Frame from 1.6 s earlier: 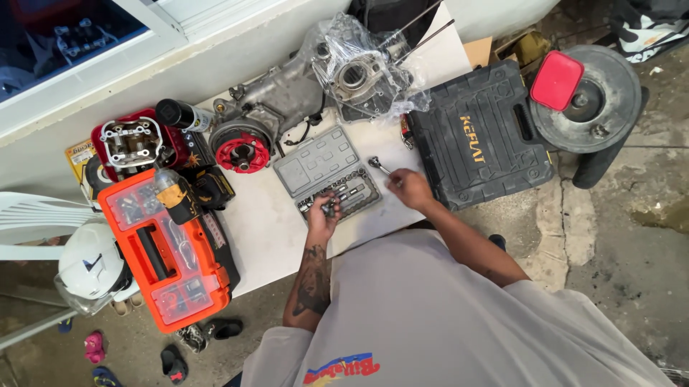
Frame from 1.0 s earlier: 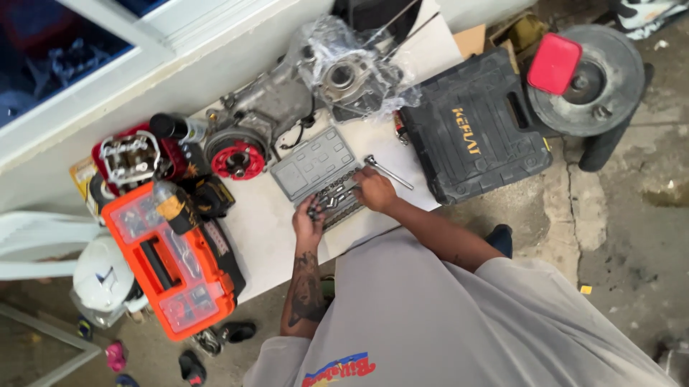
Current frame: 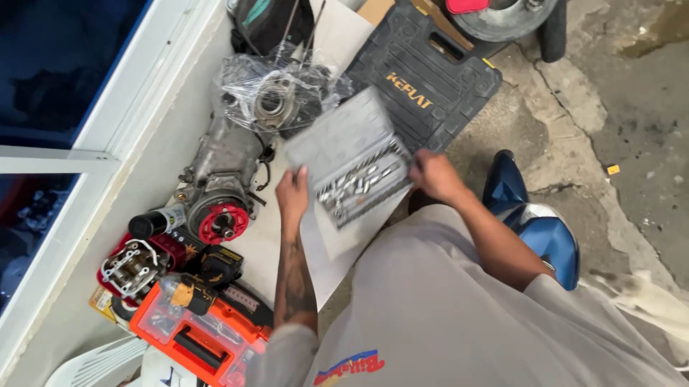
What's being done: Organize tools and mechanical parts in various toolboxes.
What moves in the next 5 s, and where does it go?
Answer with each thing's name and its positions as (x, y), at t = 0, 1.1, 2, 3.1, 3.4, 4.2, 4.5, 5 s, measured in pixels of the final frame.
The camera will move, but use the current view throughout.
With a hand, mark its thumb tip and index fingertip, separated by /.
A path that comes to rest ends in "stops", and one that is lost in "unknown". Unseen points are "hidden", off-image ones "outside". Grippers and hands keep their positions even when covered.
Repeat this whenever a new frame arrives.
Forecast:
gray socket set case: (350, 159) outside stops
handful of chrome sockets: hidden (444, 116) (480, 118) (462, 73) (446, 80) (453, 87) (442, 107) (445, 110)
left hand: (305, 168)/(300, 177) (432, 101)/(447, 91) (481, 99)/(489, 93) (472, 60)/(466, 49) (455, 76)/(449, 65) (459, 86)/(453, 82) (444, 86)/(442, 85) (448, 95)/(444, 94)
right hand: (413, 170)/(418, 163) (503, 87)/(504, 70) (506, 89)/(504, 82) (473, 63)/(467, 54) (491, 51)/(487, 42) (538, 79)/(533, 67) (536, 77)/(535, 67) (525, 67)/(517, 59)

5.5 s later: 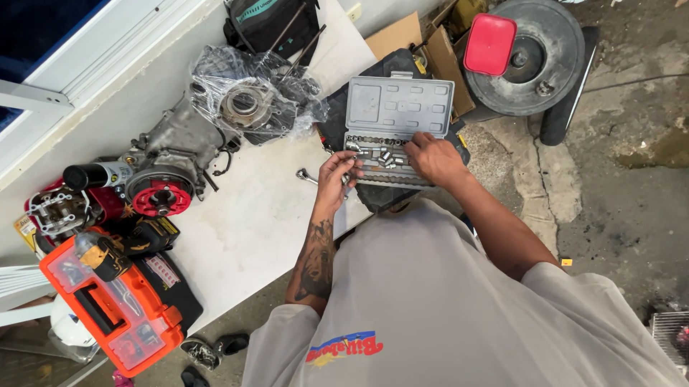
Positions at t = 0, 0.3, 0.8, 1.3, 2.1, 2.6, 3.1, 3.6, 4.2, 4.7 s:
handful of chrome sockets: (347, 176) (350, 177) (360, 180) (357, 182) (358, 184) (358, 147) (357, 147) (353, 147) hidden hidden
left hand: (351, 161)/(354, 155) (353, 161)/(359, 155) (365, 165)/(376, 154) (361, 167)/(372, 156) (363, 166)/(369, 158) (363, 148)/(359, 138) (359, 146)/(359, 136) (356, 147)/(355, 135) (384, 160)/(381, 153) (380, 154)/(374, 151)
right hand: (412, 159)/(412, 152) (436, 150)/(436, 138) (435, 180)/(437, 164) (435, 171)/(437, 155) (374, 171)/(370, 159) (371, 136)/(367, 128) (371, 139)/(367, 132) (375, 139)/(368, 138) (374, 136)/(363, 123) (385, 156)/(384, 149)

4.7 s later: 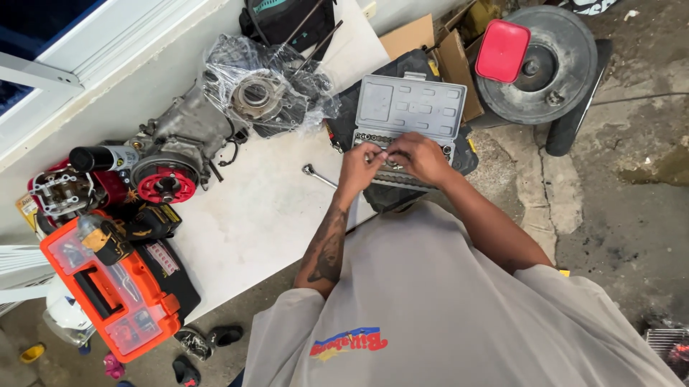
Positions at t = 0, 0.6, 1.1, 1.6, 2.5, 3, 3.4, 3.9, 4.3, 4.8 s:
left hand: (385, 156)/(379, 152) (377, 155)/(373, 147) (395, 159)/(389, 153) (394, 156)/(388, 152) (393, 159)/(385, 154) (384, 163)/(382, 153) (380, 159)/(375, 153) (382, 160)/(377, 155) (383, 160)/(378, 154) (399, 140)/(393, 132)
right hand: (391, 159)/(390, 152) (389, 145)/(389, 141) (384, 140)/(386, 136) (383, 141)/(382, 137) (400, 162)/(400, 155) (395, 165)/(399, 156) (398, 140)/(397, 136) (394, 146)/(396, 142) (393, 145)/(393, 142) (417, 137)/(418, 131)

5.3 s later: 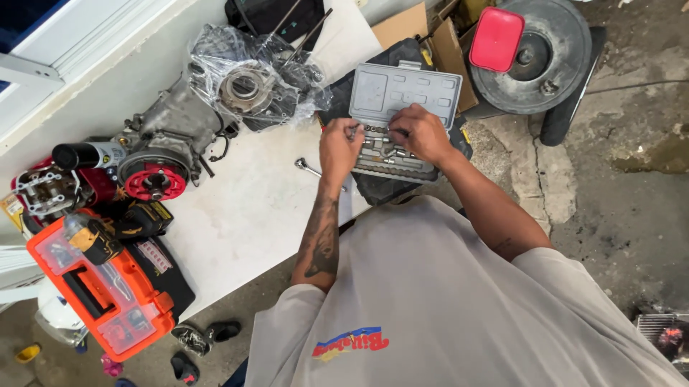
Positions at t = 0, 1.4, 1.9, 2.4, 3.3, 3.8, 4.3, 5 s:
left hand: (364, 128)/(356, 124) (361, 133)/(355, 130) (363, 136)/(358, 132) (362, 138)/(357, 135) (361, 138)/(355, 135) (357, 138)/(353, 135) (333, 140)/(338, 140) (364, 163)/(361, 160)
right hand: (394, 136)/(393, 130) (417, 143)/(412, 134) (395, 136)/(397, 132) (390, 132)/(393, 129) (389, 139)/(389, 137) (390, 137)/(388, 134) (390, 145)/(388, 141) (394, 184)/(395, 178)

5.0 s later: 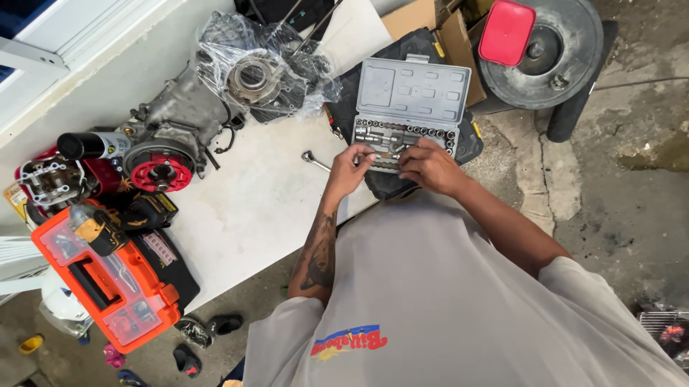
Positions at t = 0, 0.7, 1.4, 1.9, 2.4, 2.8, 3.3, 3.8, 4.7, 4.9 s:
left hand: (374, 155)/(372, 152) (397, 167)/(394, 160) (388, 160)/(384, 152) (385, 156)/(380, 150) (384, 151)/(382, 147) (386, 154)/(384, 150) (390, 155)/(387, 151) (417, 177)/(422, 168) (385, 161)/(382, 151) (385, 163)/(382, 154)
right hand: (405, 177)/(406, 172) (419, 169)/(417, 157) (428, 140)/(426, 126) (424, 144)/(414, 140) (416, 153)/(413, 144) (424, 174)/(426, 165) (427, 174)/(429, 160) (442, 155)/(424, 151) (400, 170)/(399, 160) (398, 168)/(400, 161)

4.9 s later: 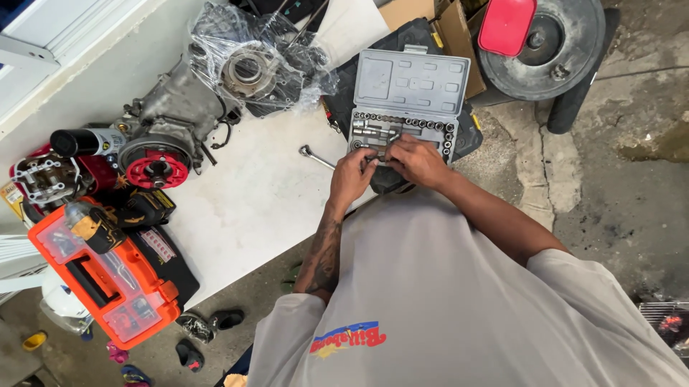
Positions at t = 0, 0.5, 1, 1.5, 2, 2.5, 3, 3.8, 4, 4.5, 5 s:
left hand: (377, 161)/(374, 152) (376, 159)/(374, 153) (380, 159)/(376, 150) (379, 159)/(377, 150) (375, 159)/(373, 152) (371, 160)/(370, 154) (377, 161)/(371, 157) (360, 156)/(357, 153) (360, 157)/(358, 154) (365, 158)/(361, 156) (369, 156)/(362, 159)
right hand: (390, 165)/(392, 159) (391, 169)/(391, 154) (429, 138)/(428, 129) (397, 146)/(403, 138) (395, 164)/(397, 155) (392, 160)/(387, 151) (409, 149)/(404, 141) (376, 161)/(372, 157) (375, 161)/(375, 158) (410, 135)/(409, 123) (417, 153)/(409, 148)

